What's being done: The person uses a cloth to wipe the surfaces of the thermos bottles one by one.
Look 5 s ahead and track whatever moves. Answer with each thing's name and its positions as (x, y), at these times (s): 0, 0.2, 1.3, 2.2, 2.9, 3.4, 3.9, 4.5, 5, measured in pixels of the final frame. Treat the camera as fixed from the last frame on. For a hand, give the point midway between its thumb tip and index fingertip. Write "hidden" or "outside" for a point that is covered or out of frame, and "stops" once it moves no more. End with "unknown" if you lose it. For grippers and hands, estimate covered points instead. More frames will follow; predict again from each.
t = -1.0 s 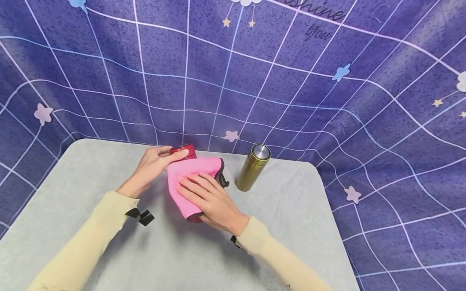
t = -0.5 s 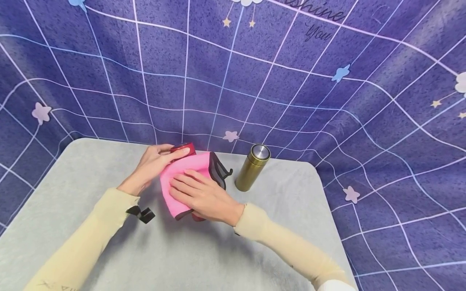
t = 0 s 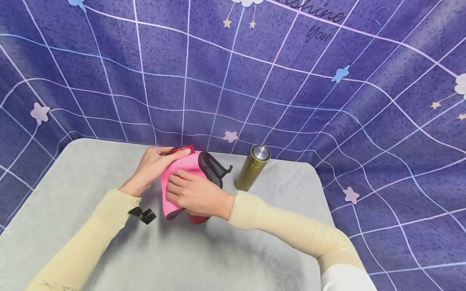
red thermos bottle: (190, 183) (190, 183) (187, 176) (184, 177) (183, 175) (184, 176) (183, 172) stops
pink cloth with black trim: (189, 179) (190, 179) (191, 198) (193, 216) (188, 216) (190, 196) (217, 171) (216, 163) (215, 162)
left hand: (181, 153) (181, 154) (178, 154) (169, 152) (167, 150) (168, 150) (169, 147) (169, 155) (175, 166)
right hand: (172, 192) (171, 194) (176, 221) (185, 235) (176, 231) (181, 197) (215, 162) (215, 153) (215, 152)

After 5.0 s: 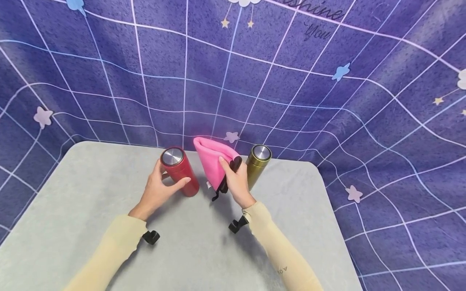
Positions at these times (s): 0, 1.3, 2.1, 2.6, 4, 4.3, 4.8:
pink cloth with black trim: (216, 162) (195, 153) (197, 160) (195, 166) (190, 162) (190, 159) (187, 155)
right hand: (215, 153) (191, 152) (194, 166) (182, 179) (174, 178) (171, 180) (167, 172)

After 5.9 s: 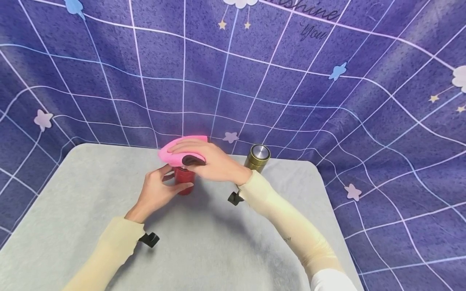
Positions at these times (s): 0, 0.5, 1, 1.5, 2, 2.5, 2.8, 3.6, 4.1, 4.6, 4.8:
red thermos bottle: (184, 175) (184, 176) (180, 172) (166, 168) (156, 166) (154, 169) (152, 169) (156, 171) (161, 173) stops
pink cloth with black trim: (183, 150) (189, 153) (210, 162) (217, 172) (208, 177) (201, 180) (201, 180) (199, 179) (200, 187) (195, 194) (193, 196)
left hand: (182, 176) (182, 175) (176, 172) (163, 172) (154, 171) (151, 174) (150, 175) (156, 177) (159, 180) stops
right hand: (172, 159) (180, 152) (209, 149) (216, 161) (207, 170) (194, 175) (193, 175) (191, 172) (201, 171) stops

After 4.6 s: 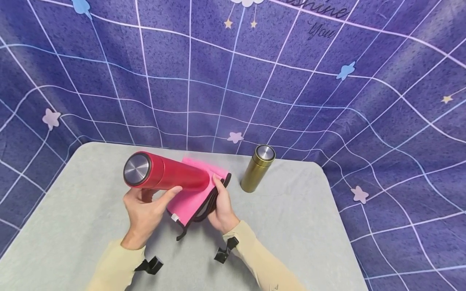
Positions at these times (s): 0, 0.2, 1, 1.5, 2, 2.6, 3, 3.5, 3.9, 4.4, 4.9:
red thermos bottle: (166, 173) (166, 173) (168, 176) (167, 179) (168, 179) (170, 176) (172, 178) (173, 173) (175, 167) stops
pink cloth with black trim: (199, 194) (197, 196) (204, 197) (212, 186) (211, 188) (220, 198) (227, 211) (252, 219) (277, 212) (296, 197) (314, 182)
left hand: (165, 181) (166, 180) (168, 182) (167, 186) (168, 187) (167, 186) (169, 185) (170, 173) (173, 165) stops
right hand: (203, 173) (203, 173) (208, 178) (206, 173) (212, 173) (223, 182) (234, 194) (258, 202) (283, 196) (301, 183) (318, 167)

